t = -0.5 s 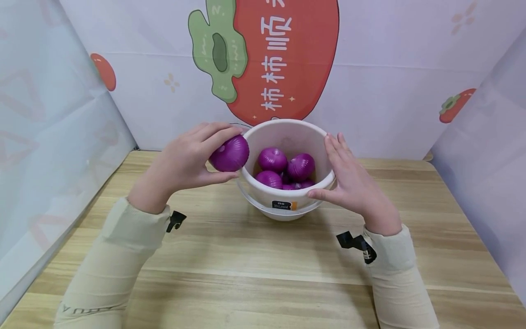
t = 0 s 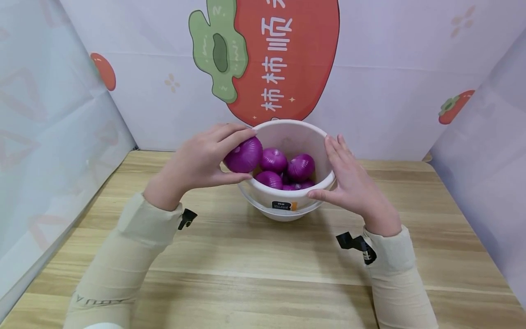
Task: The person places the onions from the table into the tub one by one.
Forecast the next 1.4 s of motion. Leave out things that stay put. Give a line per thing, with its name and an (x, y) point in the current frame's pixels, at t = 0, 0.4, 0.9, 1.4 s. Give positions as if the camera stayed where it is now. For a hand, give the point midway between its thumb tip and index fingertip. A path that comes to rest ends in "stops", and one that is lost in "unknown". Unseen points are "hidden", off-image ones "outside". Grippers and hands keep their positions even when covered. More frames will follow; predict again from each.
peeled purple onion: (243, 154) (256, 154) (273, 155) (281, 154)
left hand: (254, 156) (267, 157) (286, 158) (292, 156)

